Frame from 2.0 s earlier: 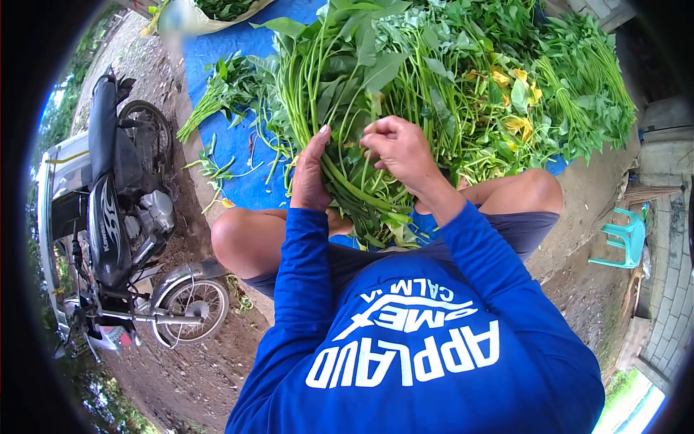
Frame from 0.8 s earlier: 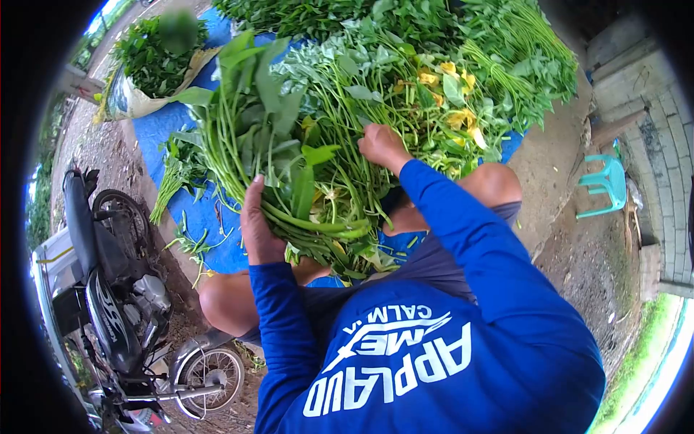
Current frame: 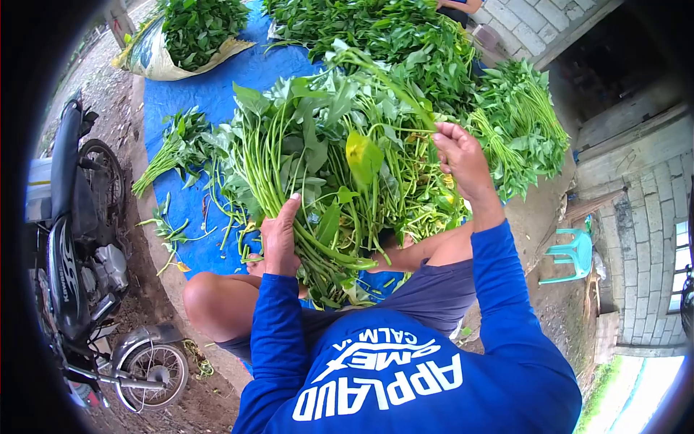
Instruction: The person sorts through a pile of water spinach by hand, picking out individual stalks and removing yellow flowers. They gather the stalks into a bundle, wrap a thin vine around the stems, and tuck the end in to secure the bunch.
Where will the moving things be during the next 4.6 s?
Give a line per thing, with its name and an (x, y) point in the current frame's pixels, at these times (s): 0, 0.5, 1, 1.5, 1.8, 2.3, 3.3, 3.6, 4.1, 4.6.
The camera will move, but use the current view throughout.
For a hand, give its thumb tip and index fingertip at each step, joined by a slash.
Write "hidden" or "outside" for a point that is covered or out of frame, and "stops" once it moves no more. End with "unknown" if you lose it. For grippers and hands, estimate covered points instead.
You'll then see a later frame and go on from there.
bundle of water spinach: (278, 176) (282, 165) (296, 162) (294, 189) (292, 194) (309, 183) (304, 184) (300, 178) (273, 172) (268, 181)
water spinach stalk: (407, 100) (488, 114) (494, 105) (311, 189) hidden hidden hidden hidden hidden hidden
water spinach stalk: hidden hidden hidden hidden hidden hidden hidden hidden (384, 164) (404, 144)
left hand: (294, 199)/(300, 204) (292, 200)/(300, 205) (312, 192)/(310, 197) (314, 202)/(323, 205) (320, 211)/(316, 214) (333, 228)/(328, 224) (319, 213)/(319, 216) (315, 203)/(319, 211) (298, 191)/(298, 200) (296, 203)/(291, 203)
right hand: (436, 135)/(430, 130) (510, 144)/(512, 144) (507, 151)/(505, 146) (337, 224)/(338, 220) (326, 239)/(326, 241) (310, 114)/(303, 121) (337, 208)/(337, 204) (333, 235)/(337, 233) (387, 185)/(391, 186) (411, 159)/(408, 153)

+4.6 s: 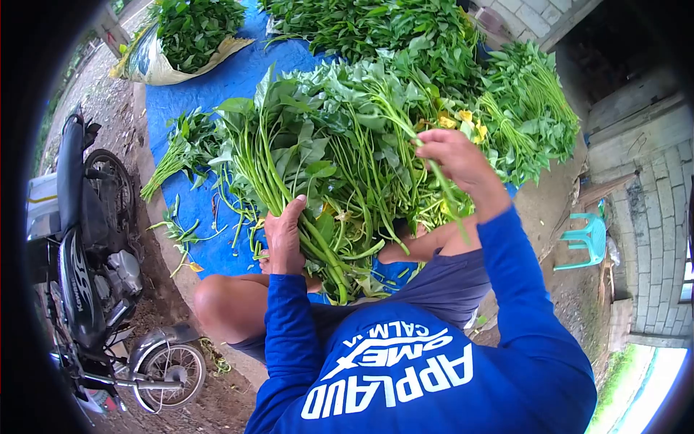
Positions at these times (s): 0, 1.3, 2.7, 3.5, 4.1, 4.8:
bundle of water spinach: (271, 179) (295, 178) (269, 183) (283, 169) (306, 182) (271, 184)
water spinach stalk: (410, 132) (326, 157) hidden hidden hidden hidden
water spinach stalk: hidden hidden (370, 146) (410, 77) (321, 162) hidden
left hand: (301, 200)/(297, 199) (327, 193)/(329, 192) (297, 200)/(297, 205) (318, 200)/(312, 198) (336, 207)/(334, 200) (304, 204)/(298, 204)
right hand: (418, 148)/(414, 141) (342, 192)/(343, 174) (376, 168)/(379, 166) (413, 116)/(416, 107) (328, 194)/(328, 192) (378, 144)/(379, 143)

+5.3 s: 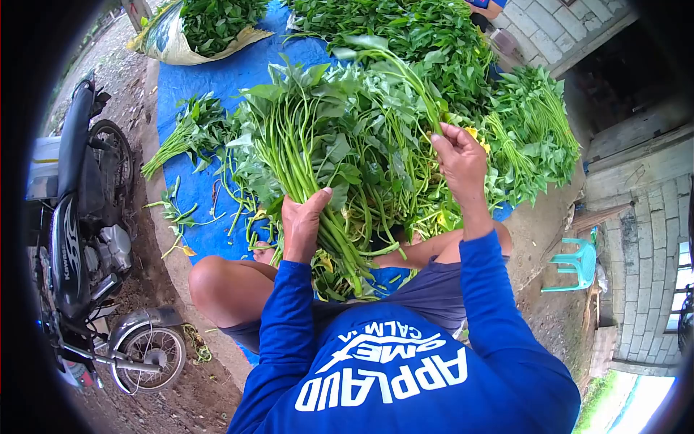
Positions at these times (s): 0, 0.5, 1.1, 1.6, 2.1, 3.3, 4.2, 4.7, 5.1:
bundle of water spinach: (297, 165) (312, 166) (307, 174) (245, 162) (253, 173) (270, 172) (305, 170) stops
water spinach stalk: (421, 95) (337, 158) hidden hidden hidden hidden hidden hidden hidden
water spinach stalk: hidden hidden hidden hidden (375, 178) (392, 118) (333, 168) (330, 145) (388, 90)
left hand: (327, 190)/(317, 190) (338, 192)/(337, 191) (336, 206)/(326, 202) (277, 189)/(275, 194) (286, 192)/(284, 198) (305, 192)/(303, 196) (335, 194)/(335, 192) stops
right hand: (435, 138)/(437, 129) (355, 200)/(356, 193) (343, 163)/(347, 171) (379, 143)/(380, 147) (382, 184)/(378, 176) (438, 155)/(435, 144) (349, 194)/(349, 184) (335, 174)/(339, 174) (384, 129)/(391, 127)

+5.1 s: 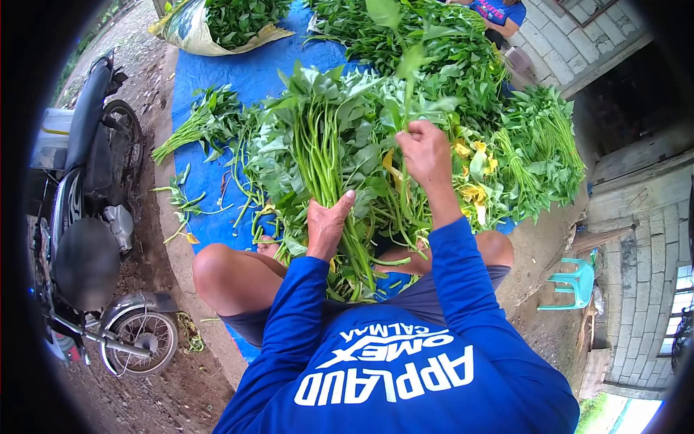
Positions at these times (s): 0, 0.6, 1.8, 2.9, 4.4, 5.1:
bundle of water spinach: (321, 165) (320, 163) (253, 134) (295, 158) (319, 157) (336, 169)
water spinach stalk: hidden hidden hidden hidden (452, 99) (353, 175)
left hand: (353, 192)/(344, 194) (340, 195)/(336, 195) (280, 168)/(285, 173) (320, 185)/(320, 189) (347, 192)/(341, 195) (352, 192)/(347, 192)
right hand: (401, 134)/(407, 133) (397, 145)/(394, 139) (464, 183)/(465, 175) (467, 140)/(462, 131) (456, 131)/(457, 125) (355, 208)/(354, 207)

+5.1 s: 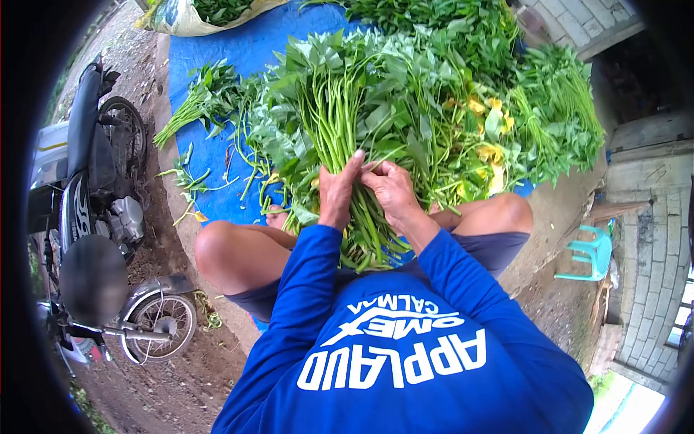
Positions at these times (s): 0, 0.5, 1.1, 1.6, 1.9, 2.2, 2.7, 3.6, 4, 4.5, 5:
bundle of water spinach: (336, 130) (338, 133) (341, 130) (338, 132) (340, 129) (344, 126) (336, 113) (339, 126) (339, 127) (258, 120) (286, 114)
thin stem with a leaf: hidden (421, 179) (423, 95) (417, 116) (413, 121) (403, 116) hidden hidden hidden hidden hidden
water spinach stalk: hidden hidden hidden hidden hidden hidden hidden hidden hidden (416, 138) (437, 84)
left hand: (355, 154)/(351, 154) (360, 161)/(357, 164) (364, 162)/(356, 163) (353, 152)/(356, 157) (348, 151)/(359, 155) (356, 155)/(359, 162) (351, 144)/(351, 151) (346, 146)/(355, 157) (357, 155)/(357, 162) (289, 140)/(288, 144) (322, 142)/(317, 144)
right hand: (359, 171)/(358, 170) (357, 186)/(359, 179) (375, 118)/(370, 122) (385, 131)/(380, 131) (382, 148)/(376, 148) (377, 150)/(371, 157) (520, 141)/(534, 139) (367, 180)/(364, 168) (362, 183)/(355, 172) (417, 158)/(420, 154) (456, 130)/(454, 115)

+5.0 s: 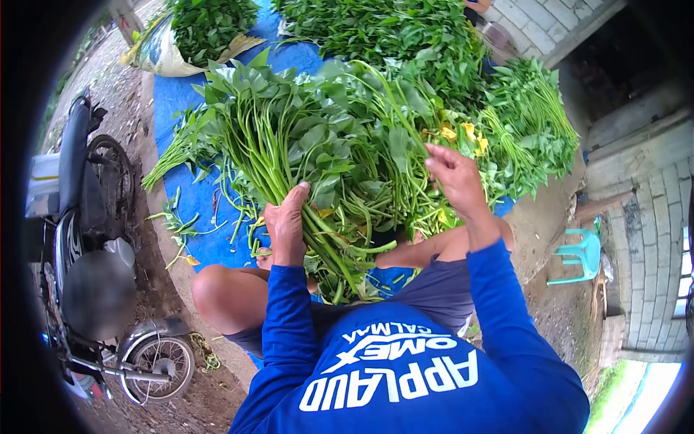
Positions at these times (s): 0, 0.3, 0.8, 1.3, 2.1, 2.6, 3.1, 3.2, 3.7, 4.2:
bundle of water spinach: (269, 163) (287, 153) (308, 173) (279, 163) (283, 169) (284, 169) (289, 170) (294, 171) (312, 175) (292, 170)
water spinach stalk: (407, 122) (428, 87) (326, 169) hidden hidden hidden hidden hidden hidden hidden
water spinach stalk: hidden hidden hidden (404, 136) (416, 130) (429, 84) (396, 84) (355, 105) (327, 155) hidden
left hand: (304, 188)/(299, 190) (320, 176)/(316, 178) (332, 191)/(337, 197) (303, 191)/(303, 195) (308, 193)/(308, 199) (317, 195)/(313, 198) (328, 195)/(323, 198) (330, 196)/(326, 197) (348, 205)/(340, 199) (322, 200)/(314, 196)
right hand: (427, 164)/(424, 150) (450, 133)/(451, 119) (346, 209)/(343, 198) (414, 156)/(413, 157) (442, 158)/(442, 153) (455, 125)/(454, 123) (399, 133)/(406, 125) (368, 151)/(373, 145) (335, 200)/(335, 200) (414, 187)/(417, 188)

